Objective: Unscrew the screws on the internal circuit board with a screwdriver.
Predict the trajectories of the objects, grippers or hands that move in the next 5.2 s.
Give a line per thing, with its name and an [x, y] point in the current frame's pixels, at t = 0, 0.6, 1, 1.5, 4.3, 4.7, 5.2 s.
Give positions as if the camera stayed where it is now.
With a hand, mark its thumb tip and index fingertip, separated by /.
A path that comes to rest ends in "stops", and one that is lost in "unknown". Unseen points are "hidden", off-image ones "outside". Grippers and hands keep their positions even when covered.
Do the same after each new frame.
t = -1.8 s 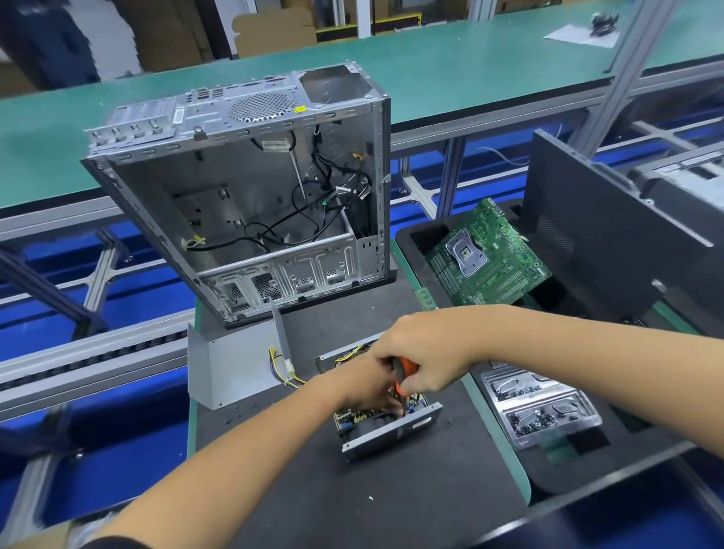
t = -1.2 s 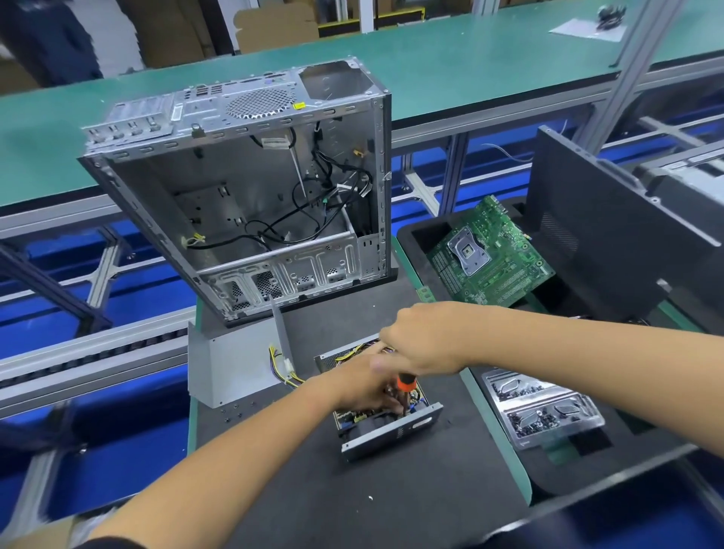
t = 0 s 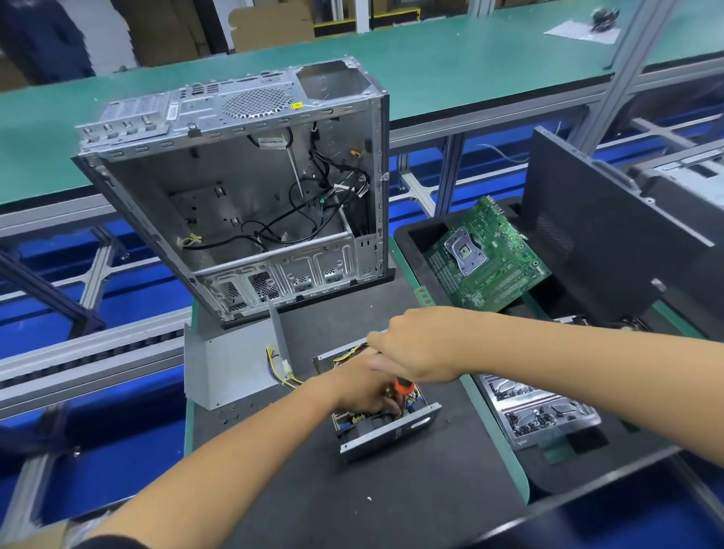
right hand: [376, 365]/[390, 350] [397, 374]/[380, 367] [382, 372]/[387, 361] [400, 366]/[387, 361] [403, 392]/[402, 379] [428, 383]/[403, 390] [418, 379]/[413, 379]

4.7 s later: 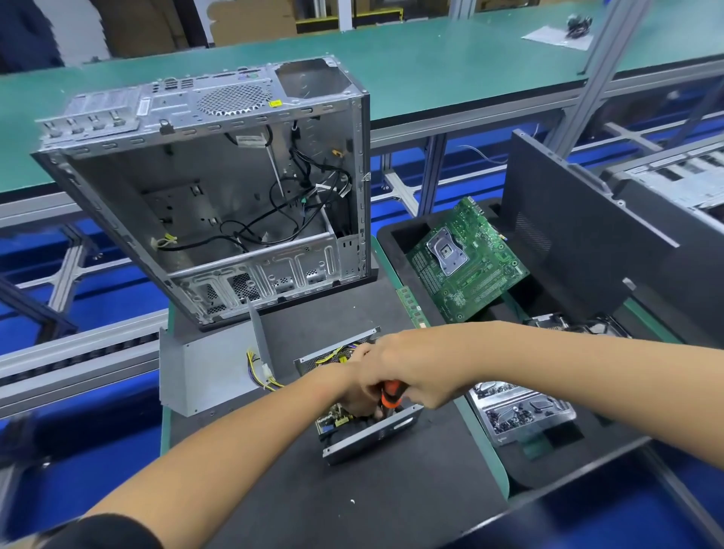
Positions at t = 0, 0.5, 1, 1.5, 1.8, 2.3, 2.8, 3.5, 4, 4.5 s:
orange-handled screwdriver: [391, 393] [393, 388] [417, 381] [422, 392] [424, 390] [424, 391] [423, 393] [402, 393] [399, 396] [400, 389]
right hand: [409, 384]/[385, 392] [399, 380]/[394, 380] [419, 373]/[415, 368] [426, 376]/[430, 367] [428, 377]/[431, 367] [429, 376]/[435, 367] [429, 375]/[432, 367] [407, 377]/[411, 372] [404, 379]/[411, 370] [409, 373]/[414, 362]

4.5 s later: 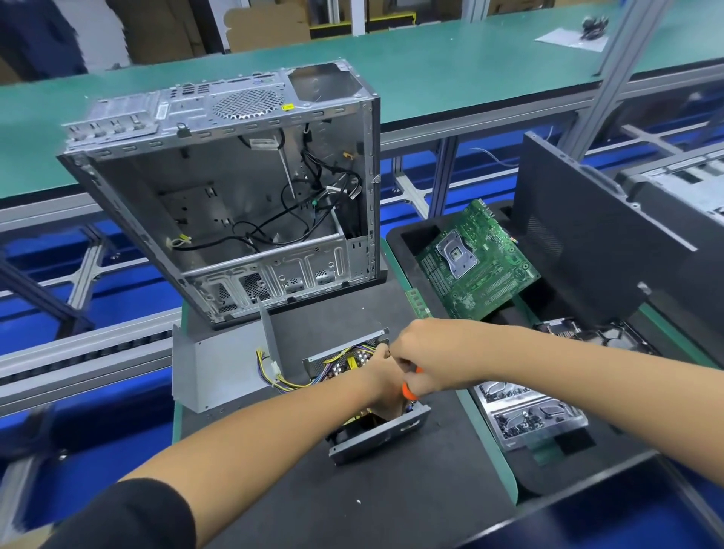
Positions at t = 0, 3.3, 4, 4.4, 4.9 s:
left hand: [397, 386]/[394, 387] [392, 400]/[387, 404] [389, 411]/[380, 403] [390, 397]/[385, 393] [396, 406]/[381, 404]
right hand: [416, 374]/[421, 363] [388, 365]/[394, 352] [419, 380]/[394, 378] [420, 385]/[394, 390] [396, 393]/[382, 378]

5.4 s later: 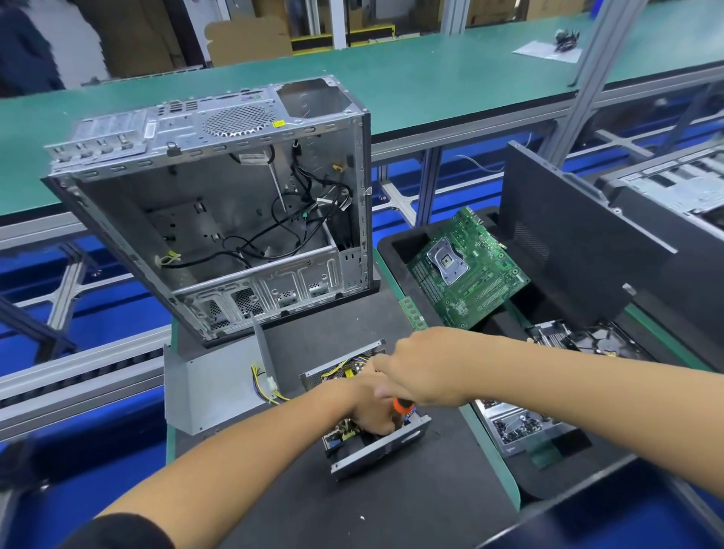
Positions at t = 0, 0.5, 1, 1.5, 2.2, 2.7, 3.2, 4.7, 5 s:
orange-handled screwdriver: [402, 405] [397, 397] [422, 392] [428, 399] [427, 400] [428, 399] [426, 398] hidden hidden
left hand: [391, 410]/[380, 413] [388, 410]/[387, 415] [395, 399]/[400, 403] [397, 404]/[394, 410] [403, 398]/[412, 396] [399, 400]/[408, 397] [405, 406]/[414, 397] unknown
right hand: [381, 390]/[394, 367] [394, 393]/[390, 380] [421, 390]/[416, 379] [430, 399]/[430, 383] stops

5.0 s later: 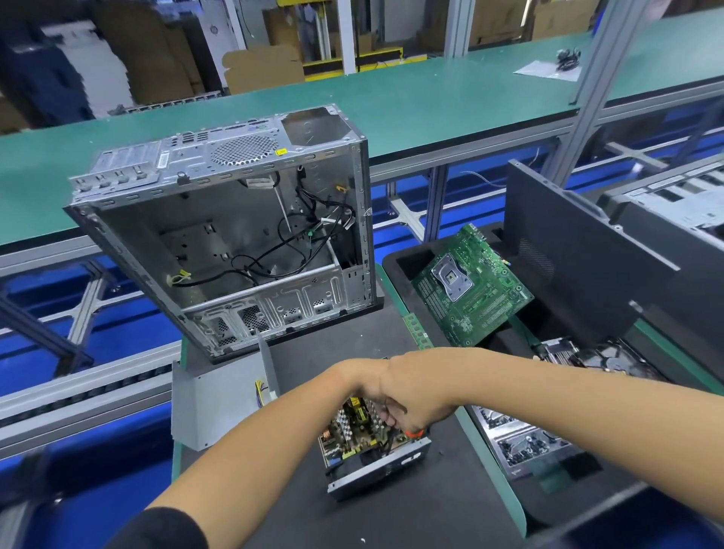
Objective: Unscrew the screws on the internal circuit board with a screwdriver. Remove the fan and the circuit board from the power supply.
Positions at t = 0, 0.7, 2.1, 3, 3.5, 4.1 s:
orange-handled screwdriver: hidden [352, 374] [310, 350] [352, 362] stops

